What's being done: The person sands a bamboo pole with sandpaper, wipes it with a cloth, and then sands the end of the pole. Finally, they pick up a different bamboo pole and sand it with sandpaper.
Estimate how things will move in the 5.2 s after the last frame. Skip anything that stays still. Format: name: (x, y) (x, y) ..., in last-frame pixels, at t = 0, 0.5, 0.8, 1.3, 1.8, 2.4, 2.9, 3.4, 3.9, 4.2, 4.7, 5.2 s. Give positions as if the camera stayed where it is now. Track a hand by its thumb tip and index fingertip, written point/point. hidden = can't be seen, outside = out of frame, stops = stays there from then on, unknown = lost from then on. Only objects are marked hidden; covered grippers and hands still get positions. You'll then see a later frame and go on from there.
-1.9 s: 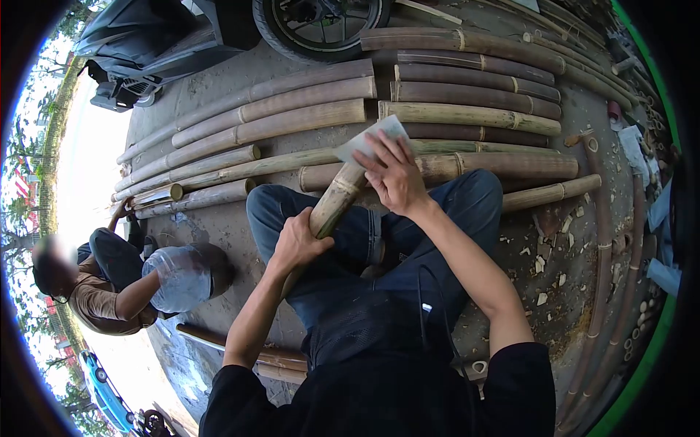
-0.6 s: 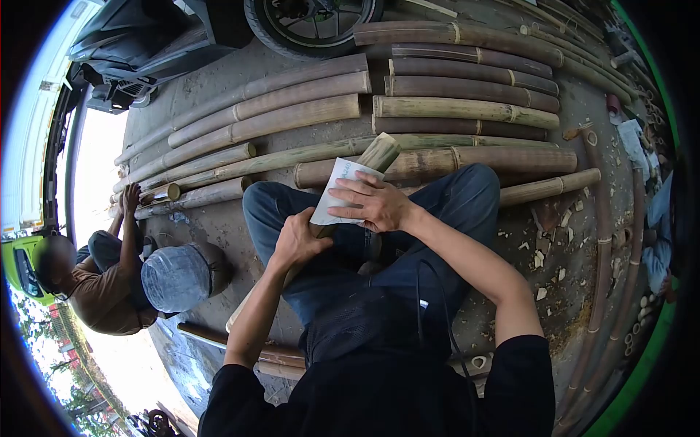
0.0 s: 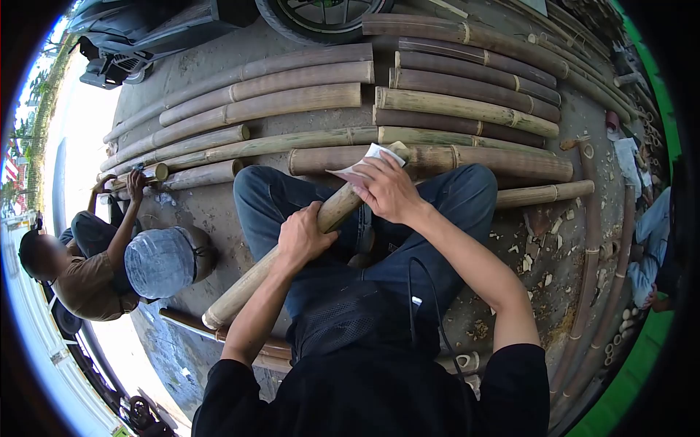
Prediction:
short pale green bamboo pole: (306, 234) (301, 240) (307, 240) (307, 244) (311, 243) (311, 236) (306, 236) (303, 246) (300, 248) (306, 245) stops
maroon sandpaper sheet with pale backing: (369, 164) (387, 155) (386, 166) (368, 186) (398, 161) (393, 142) (395, 145) (364, 180) (380, 175) (380, 169) (363, 185) (387, 151)
left hand: (336, 233)/(319, 210) (338, 233)/(320, 212) (348, 238)/(325, 210) (345, 235)/(332, 209) (345, 240)/(334, 212) (337, 230)/(321, 201) (331, 237)/(319, 206) (335, 238)/(326, 207) (338, 241)/(330, 211) (344, 242)/(325, 213) (345, 237)/(329, 209) (342, 233)/(324, 207)
right hand: (361, 181)/(360, 169) (370, 200)/(370, 170) (390, 191)/(379, 172) (383, 210)/(360, 187) (390, 185)/(386, 175) (383, 167)/(376, 150) (393, 171)/(384, 148) (363, 194)/(363, 184) (379, 214)/(371, 189) (386, 197)/(370, 181) (365, 206)/(359, 189) (377, 177)/(371, 164)

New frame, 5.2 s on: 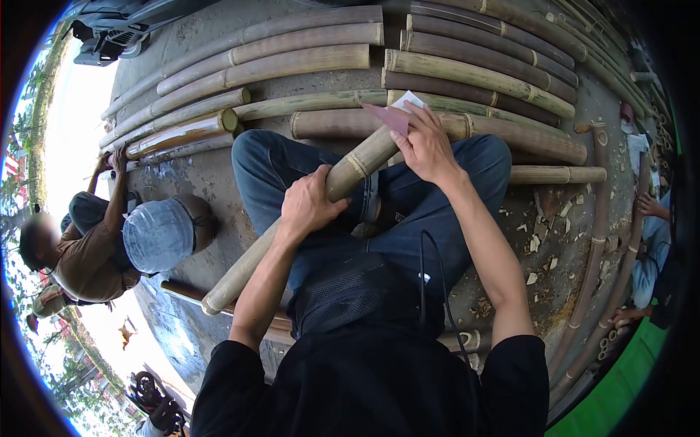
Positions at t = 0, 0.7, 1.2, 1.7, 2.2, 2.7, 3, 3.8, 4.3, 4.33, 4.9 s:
short pale green bamboo pole: (306, 208) (306, 218) (309, 222) (315, 205) (318, 199) (303, 190) (303, 194) (282, 186) (306, 206) (304, 208) (313, 213)
maroon sandpaper sheet with pale backing: (398, 114) (397, 120) (369, 153) (396, 110) (410, 106) (410, 115) (386, 106) (411, 129) (407, 101) (404, 102) (372, 126)
left hand: (347, 201)/(329, 172) (349, 207)/(335, 174) (356, 208)/(337, 172) (351, 203)/(325, 166) (343, 206)/(320, 170) (327, 201)/(312, 166) (330, 204)/(318, 170) (309, 194)/(295, 165) (343, 198)/(311, 161) (343, 198)/(311, 160) (351, 196)/(338, 166)
right hand: (386, 141)/(380, 127) (391, 141)/(389, 134) (370, 170)/(366, 156) (387, 133)/(382, 114) (404, 130)/(397, 106) (393, 134)/(395, 102) (387, 136)/(388, 99) (412, 145)/(403, 122) (386, 108)/(384, 95) (384, 109)/(383, 96) (365, 160)/(354, 136)

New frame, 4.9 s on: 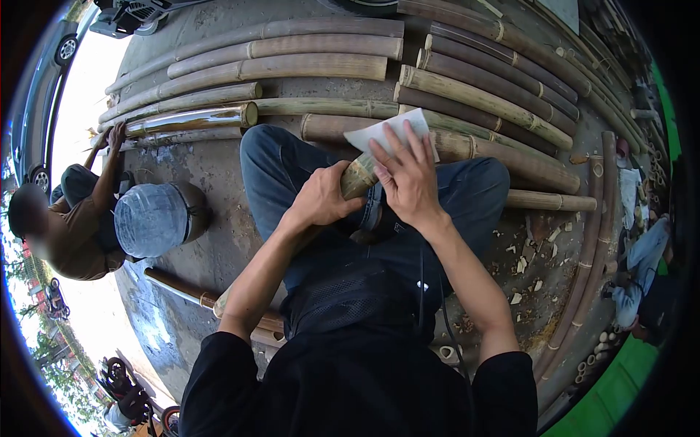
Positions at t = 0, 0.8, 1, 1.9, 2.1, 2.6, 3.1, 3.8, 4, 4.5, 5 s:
short pale green bamboo pole: (319, 214) (311, 205) (306, 203) (310, 202) (313, 207) (319, 215) (315, 221) (306, 220) (304, 220) (309, 220) (298, 217)
maroon sandpaper sheet with pale backing: (392, 137) (393, 127) (376, 144) (407, 118) (413, 125) (383, 139) (381, 146) (378, 160) (407, 134) (383, 150) (386, 140)
left hand: (359, 201)/(349, 171) (342, 200)/(353, 188) (328, 196)/(354, 186) (339, 199)/(348, 180) (344, 197)/(341, 168) (352, 197)/(340, 165) (344, 220)/(351, 185) (346, 208)/(339, 172) (347, 209)/(334, 166) (347, 220)/(341, 186) (337, 206)/(333, 176)
right hand: (381, 167)/(374, 144) (377, 166)/(362, 144) (366, 179)/(351, 155) (393, 138)/(390, 109) (397, 152)/(391, 124) (379, 164)/(368, 143) (377, 178)/(365, 158) (380, 178)/(369, 157) (397, 155)/(391, 134) (378, 184)/(366, 168) (381, 166)/(371, 147)

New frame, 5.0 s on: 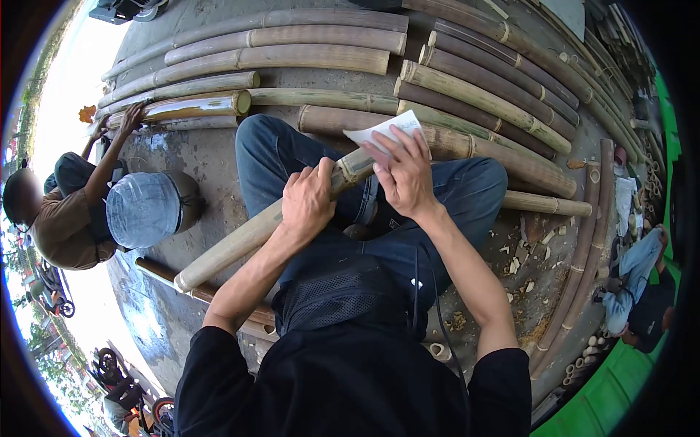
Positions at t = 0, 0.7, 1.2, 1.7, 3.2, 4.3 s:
maroon sandpaper sheet with pale backing: (386, 135) (396, 140) (374, 155) (369, 140) (398, 128) (448, 123)
left hand: (333, 200)/(331, 169) (338, 201)/(320, 177) (343, 198)/(320, 174) (333, 192)/(312, 167) (330, 202)/(314, 175) (334, 193)/(331, 146)
right hand: (380, 161)/(371, 142) (378, 164)/(373, 145) (369, 183)/(360, 163) (366, 162)/(357, 141) (378, 149)/(375, 130) (452, 124)/(451, 130)

